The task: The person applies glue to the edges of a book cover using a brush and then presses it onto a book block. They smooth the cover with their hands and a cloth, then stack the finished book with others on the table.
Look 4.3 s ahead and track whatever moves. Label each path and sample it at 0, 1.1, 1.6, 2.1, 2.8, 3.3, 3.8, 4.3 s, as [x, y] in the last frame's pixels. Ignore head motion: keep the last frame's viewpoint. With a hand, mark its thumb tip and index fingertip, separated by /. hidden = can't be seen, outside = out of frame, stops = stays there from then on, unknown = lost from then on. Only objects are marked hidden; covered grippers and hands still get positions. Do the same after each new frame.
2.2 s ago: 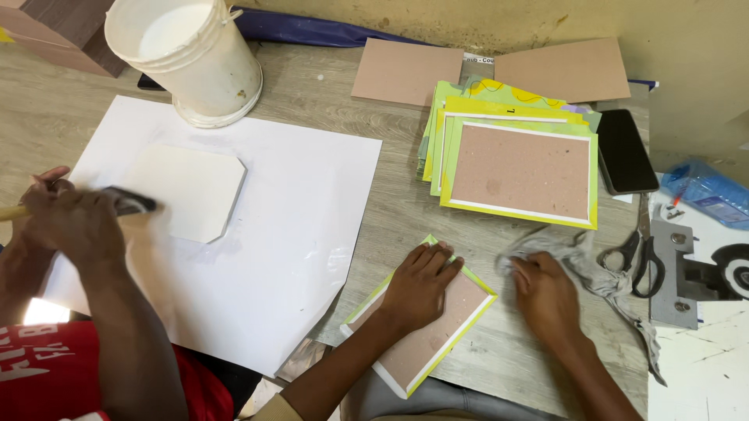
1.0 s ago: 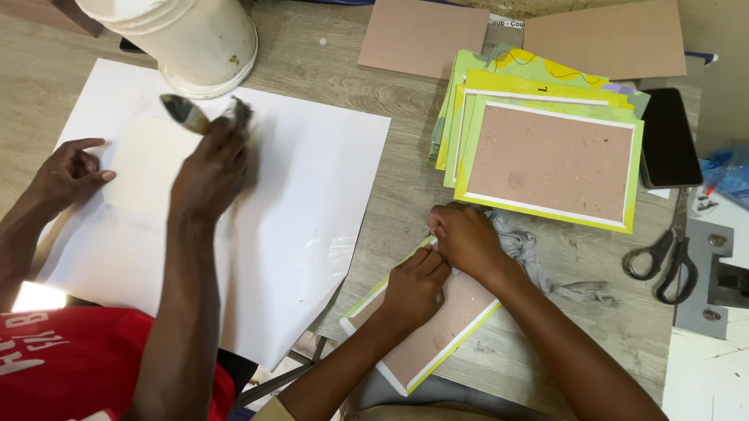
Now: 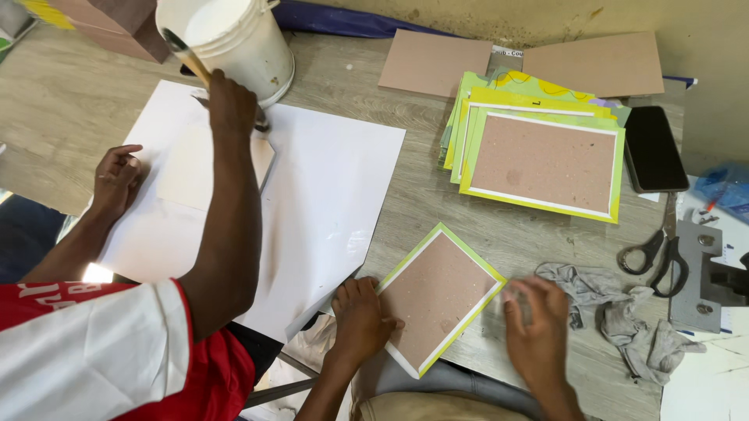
yellow-green journal cover: [435, 299] [489, 383] [500, 382] [502, 358] [475, 379] [441, 396] [435, 368] [475, 365]
left hand: [402, 324]/[375, 286] [444, 319]/[444, 330] [472, 318]/[466, 325] [413, 351]/[454, 332] [484, 351]/[471, 347] [478, 341]/[476, 359] [423, 298]/[404, 310] [439, 296]/[416, 313]
right hand: [509, 299]/[511, 284] [454, 320]/[451, 325] [471, 320]/[470, 330] [546, 302]/[539, 304] [493, 357]/[489, 349] [479, 337]/[483, 338] [519, 321]/[502, 308] [535, 315]/[542, 356]

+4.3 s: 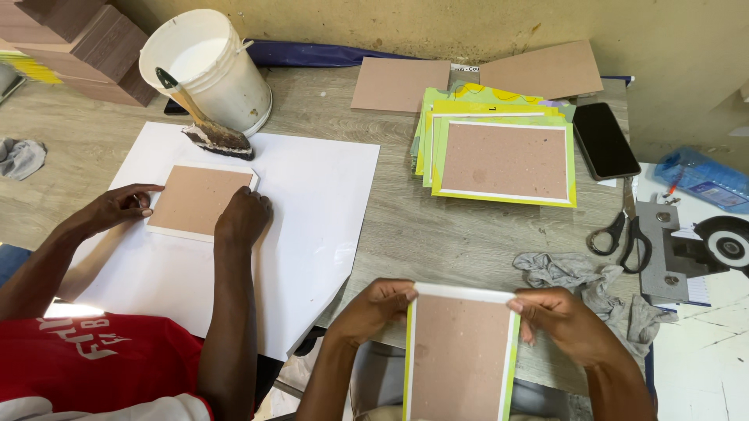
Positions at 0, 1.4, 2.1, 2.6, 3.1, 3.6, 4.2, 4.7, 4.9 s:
yellow-green journal cover: [461, 353] [434, 319] [428, 312] [435, 320] [438, 321] [429, 328] [442, 304] [446, 283] [472, 265]
grey cloth rag: [594, 292] [594, 292] [527, 240] [555, 260] [612, 272] stops
left hand: [419, 291]/[399, 310] [444, 280]/[464, 266] [434, 276]/[446, 272] [431, 282]/[445, 280] [379, 309]/[388, 296] [352, 330]/[355, 327] [358, 284]/[376, 286] [239, 170]/[252, 167] [391, 252]/[397, 234]
right hand: [512, 300]/[524, 339] [509, 295]/[500, 282] [464, 278]/[462, 277] [518, 328]/[516, 327] [547, 308]/[563, 285] [490, 307]/[496, 296] [520, 318]/[517, 334] [532, 316]/[510, 304] [574, 266]/[559, 235]

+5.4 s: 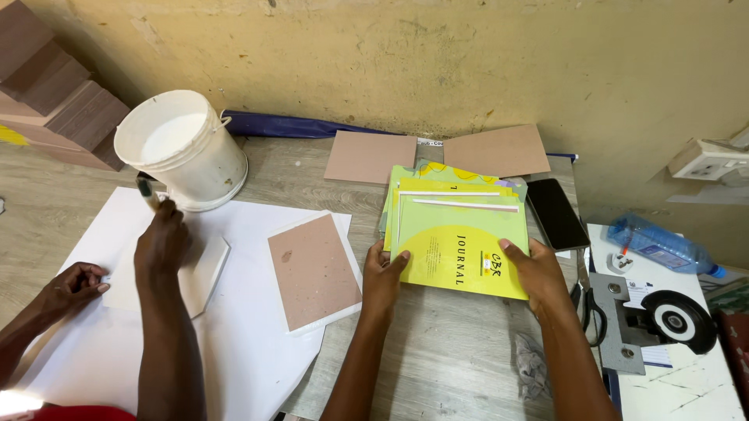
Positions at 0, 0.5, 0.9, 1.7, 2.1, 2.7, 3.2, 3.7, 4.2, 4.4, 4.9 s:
yellow-green journal cover: [461, 248] [468, 319] hidden hidden hidden hidden hidden hidden hidden hidden hidden
bundle of yellow-green journal covers: [459, 234] [467, 303] [445, 308] [443, 336] [441, 338] [439, 344] [446, 342] [461, 336] [463, 353] [460, 347] [459, 336]
left hand: [408, 249]/[385, 241] [401, 288]/[397, 273] [386, 311]/[377, 285] [407, 354]/[370, 298] [388, 346]/[378, 309] [393, 355]/[378, 336] [405, 344]/[394, 329] [440, 342]/[418, 341] [418, 354]/[420, 342] [417, 346]/[412, 338] [417, 342]/[406, 331]
right hand: [500, 241]/[505, 245] [507, 312]/[505, 294] [490, 330]/[494, 310] [490, 347]/[497, 303] [486, 346]/[499, 312] [508, 337]/[487, 334] [503, 336]/[486, 339] [492, 351]/[505, 319] [473, 354]/[467, 342] [471, 353]/[467, 337] [474, 350]/[467, 333]

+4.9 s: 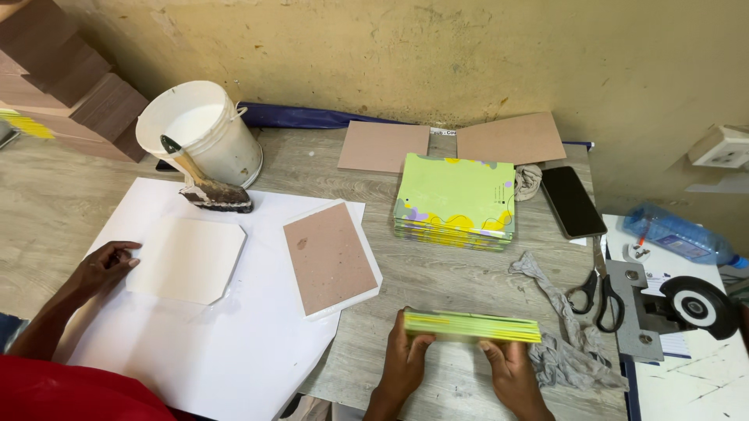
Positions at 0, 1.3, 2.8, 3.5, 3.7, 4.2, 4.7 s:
bundle of yellow-green journal covers: [472, 327] [395, 346] [450, 336] [447, 346] [446, 345] [452, 340] [465, 334]
light green patterned back cover: hidden [460, 244] [454, 201] stops
left hand: [430, 332]/[419, 321] [360, 345]/[369, 325] [388, 336]/[389, 304] [379, 328]/[399, 336] [378, 331]/[398, 338] [381, 313]/[407, 317] [379, 307]/[406, 317]
right hand: [487, 341]/[480, 324] [506, 290]/[514, 277] [490, 353]/[500, 314] [525, 333]/[492, 340] [515, 334]/[490, 338] [532, 313]/[500, 318] [507, 330]/[508, 324]

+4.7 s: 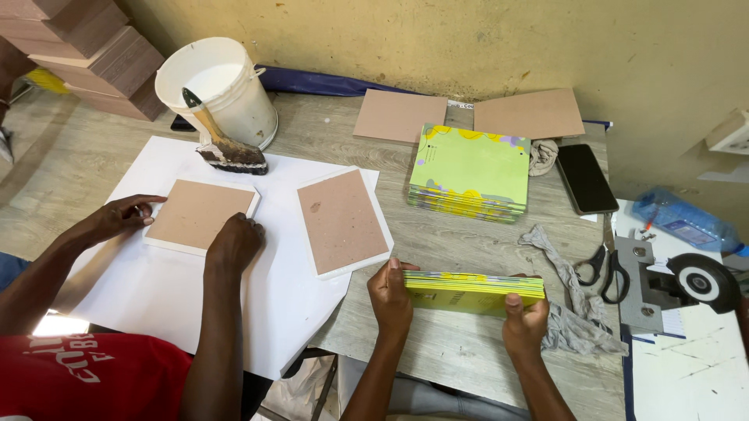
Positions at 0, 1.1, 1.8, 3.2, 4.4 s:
bundle of yellow-green journal covers: [473, 291] [463, 292] [445, 314] [470, 164] [473, 162]
left hand: [392, 260]/[418, 272] [417, 299]/[399, 276] [408, 293]/[399, 280] [438, 201]/[407, 159] [438, 195]/[409, 164]
right hand: [513, 291]/[513, 287] [497, 304]/[511, 285] [485, 317]/[498, 289] [482, 217]/[535, 179] [481, 206]/[539, 181]

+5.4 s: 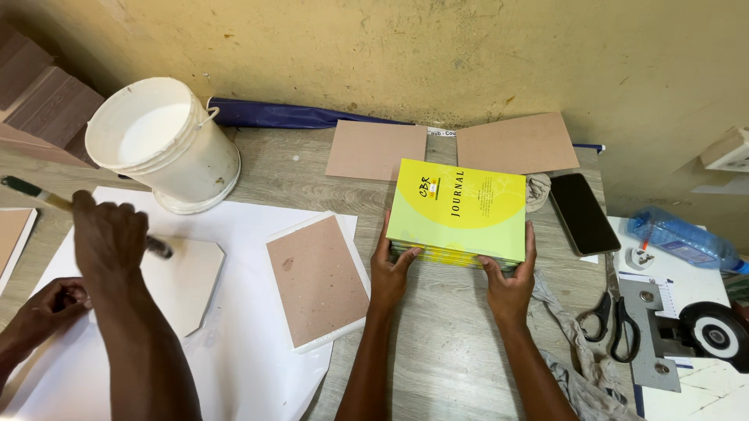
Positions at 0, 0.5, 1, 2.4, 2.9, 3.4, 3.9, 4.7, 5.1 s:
brown board on white-edged cover paper: [320, 281] [320, 281] [320, 281] [320, 281] [320, 281] [343, 275] [414, 369] [429, 379] [433, 371]
left hand: [421, 248]/[389, 212] [418, 244]/[391, 210] [419, 240]/[391, 207] [335, 286]/[336, 261] [224, 374]/[249, 350] [323, 304]/[321, 300] outside/[382, 383] [390, 342]/[392, 322] [389, 340]/[395, 308]
right hand: [476, 256]/[533, 226] [479, 255]/[536, 227] [508, 261]/[539, 235] [512, 257]/[533, 232] [496, 311]/[527, 285] [488, 350]/[499, 316] [461, 384]/[446, 344] [456, 370]/[458, 326] [454, 353]/[466, 328]

